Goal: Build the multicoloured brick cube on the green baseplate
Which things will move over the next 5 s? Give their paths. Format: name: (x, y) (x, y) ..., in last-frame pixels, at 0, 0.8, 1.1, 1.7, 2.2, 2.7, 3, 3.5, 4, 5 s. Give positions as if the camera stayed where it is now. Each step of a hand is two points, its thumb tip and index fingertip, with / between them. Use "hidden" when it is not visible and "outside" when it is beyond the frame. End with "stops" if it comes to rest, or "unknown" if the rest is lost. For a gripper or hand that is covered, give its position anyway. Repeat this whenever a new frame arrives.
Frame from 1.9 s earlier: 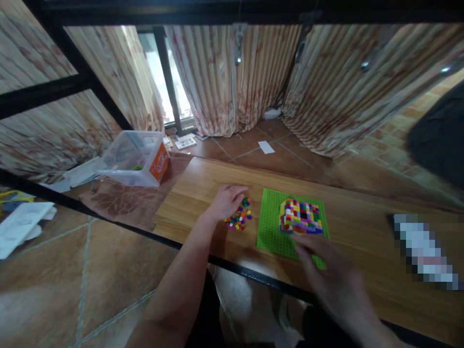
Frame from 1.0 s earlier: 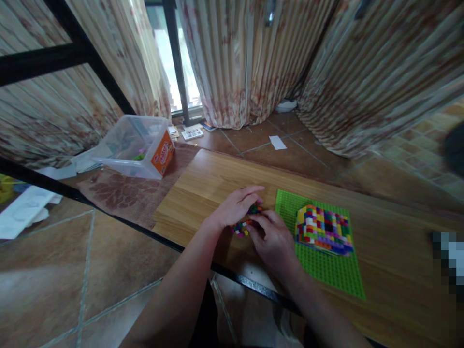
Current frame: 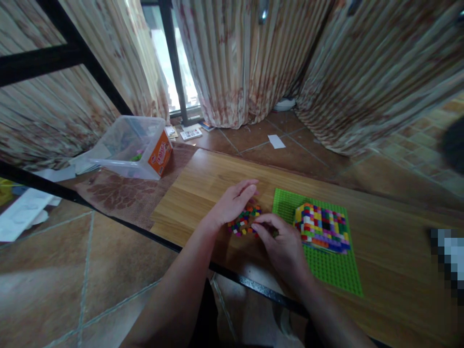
green baseplate with multicoloured brick cube: (318, 236) (318, 236) (320, 233) (312, 220) (308, 219) stops
small red-orange brick: (253, 226) (364, 230) (358, 240) (337, 230) (336, 229) (337, 231) hidden hidden hidden hidden
left hand: (255, 187)/(260, 184) (280, 206)/(278, 181) (315, 249)/(324, 199) (315, 232)/(317, 186) (313, 231)/(312, 187) (314, 232)/(312, 188) (314, 232)/(313, 189) (311, 233)/(312, 190) (256, 178)/(254, 164) (252, 181)/(254, 174)
right hand: (253, 224)/(253, 225) (367, 234)/(365, 231) (360, 244)/(355, 242) (342, 234)/(334, 235) (343, 234)/(333, 234) (341, 235)/(339, 231) (355, 221)/(343, 218) (336, 220)/(331, 218) (280, 239)/(270, 236) (327, 229)/(325, 227)

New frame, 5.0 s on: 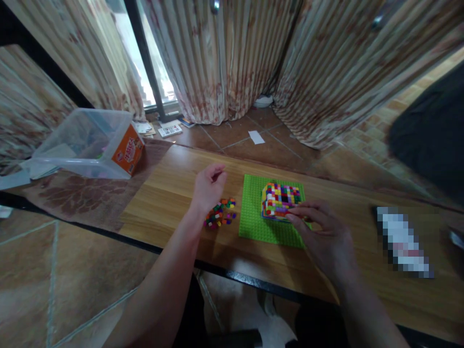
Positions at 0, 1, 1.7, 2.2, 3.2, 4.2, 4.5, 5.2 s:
small blue brick: (287, 213) (299, 211) hidden hidden hidden hidden hidden hidden
small purple brick: hidden hidden hidden hidden (228, 220) (300, 208) (296, 209) (296, 210)
right hand: (290, 215)/(289, 213) (296, 214)/(300, 213) (326, 202)/(328, 207) (248, 229)/(240, 226) (232, 220)/(228, 221) (305, 211)/(298, 208) (300, 215)/(294, 213) (296, 214)/(299, 212)

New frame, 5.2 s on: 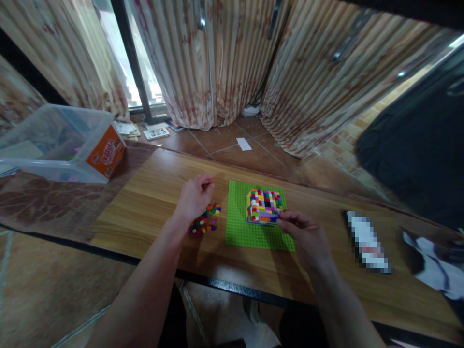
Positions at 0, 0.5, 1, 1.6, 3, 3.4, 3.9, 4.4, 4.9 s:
left hand: (212, 185)/(216, 181) (214, 188)/(218, 183) (216, 213)/(227, 211) (229, 207)/(237, 201) (247, 212)/(248, 204) (241, 208)/(242, 201) (239, 206)/(240, 199) (239, 206)/(239, 198) (240, 209)/(242, 201)
right hand: (278, 220)/(281, 217) (277, 220)/(281, 218) (289, 213)/(292, 211) (283, 213)/(284, 212) (289, 210)/(281, 202) (282, 218)/(277, 213) (276, 220)/(268, 219) (278, 218)/(276, 217) (275, 212)/(276, 209)

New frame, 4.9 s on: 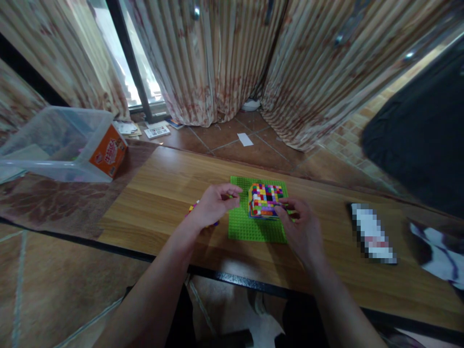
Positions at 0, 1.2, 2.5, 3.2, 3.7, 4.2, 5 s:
small yellow brick: hidden (255, 207) (273, 210) (272, 208) (273, 209) hidden hidden
left hand: (242, 203)/(243, 195) (258, 219)/(262, 203) (232, 186)/(232, 183) (234, 185)/(231, 183) (232, 185)/(228, 183) (216, 183)/(217, 179) (216, 202)/(220, 205)
right hand: (277, 205)/(278, 202) (261, 218)/(252, 211) (274, 213)/(273, 214) (274, 210)/(273, 212) (274, 210)/(271, 211) (284, 207)/(282, 203) (256, 226)/(246, 224)

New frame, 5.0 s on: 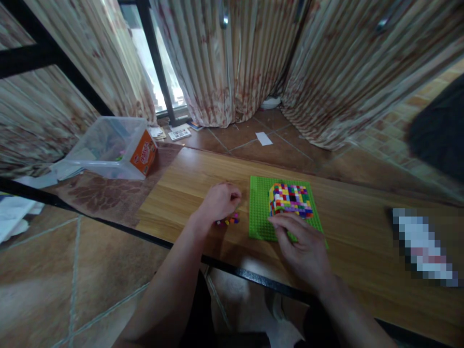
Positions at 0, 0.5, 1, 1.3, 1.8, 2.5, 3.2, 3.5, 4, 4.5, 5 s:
small dark blue brick: hidden hidden (237, 220) (233, 223) (249, 220) (269, 211) (301, 206) (292, 210) (292, 208) (291, 210) hidden
small orange brick: hidden hidden hidden hidden (246, 217) hidden hidden hidden (270, 207) stops
left hand: (236, 200)/(239, 203) (237, 200)/(245, 204) (231, 181)/(236, 180) (229, 191)/(238, 186) (253, 202)/(257, 200) (271, 207)/(259, 220) (267, 211)/(268, 211) (269, 211)/(270, 211) (270, 211)/(270, 212) (271, 212)/(271, 213) (274, 214)/(273, 212)
right hand: (277, 225)/(267, 223) (277, 225)/(267, 224) (244, 224)/(237, 221) (235, 223)/(232, 225) (250, 219)/(245, 220) (269, 215)/(266, 214) (305, 209)/(301, 206) (294, 213)/(292, 211) (295, 211)/(292, 210) (293, 211)/(291, 210) (304, 209)/(300, 205)

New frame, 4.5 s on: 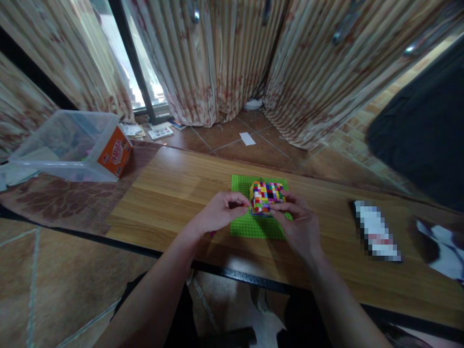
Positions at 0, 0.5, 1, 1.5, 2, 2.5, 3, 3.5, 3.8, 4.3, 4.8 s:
small orange brick: (249, 207) (249, 206) (254, 210) (255, 211) (256, 211) (255, 210) (269, 207) (265, 208) (266, 208) (266, 210) hidden
left hand: (250, 210)/(251, 211) (253, 212)/(252, 210) (257, 215)/(260, 212) (259, 214)/(259, 220) (261, 214)/(253, 221) (259, 213)/(255, 219) (244, 199)/(244, 202) (243, 200)/(244, 201) (228, 191)/(229, 191) (221, 208)/(227, 209) (222, 208)/(224, 213)
right hand: (271, 208)/(269, 208) (280, 205)/(277, 202) (262, 214)/(253, 207) (260, 214)/(254, 211) (260, 214)/(253, 210) (262, 213)/(256, 212) (273, 209)/(269, 209) (269, 207)/(269, 207) (269, 207)/(271, 207) (268, 208)/(269, 210) (286, 200)/(284, 201)

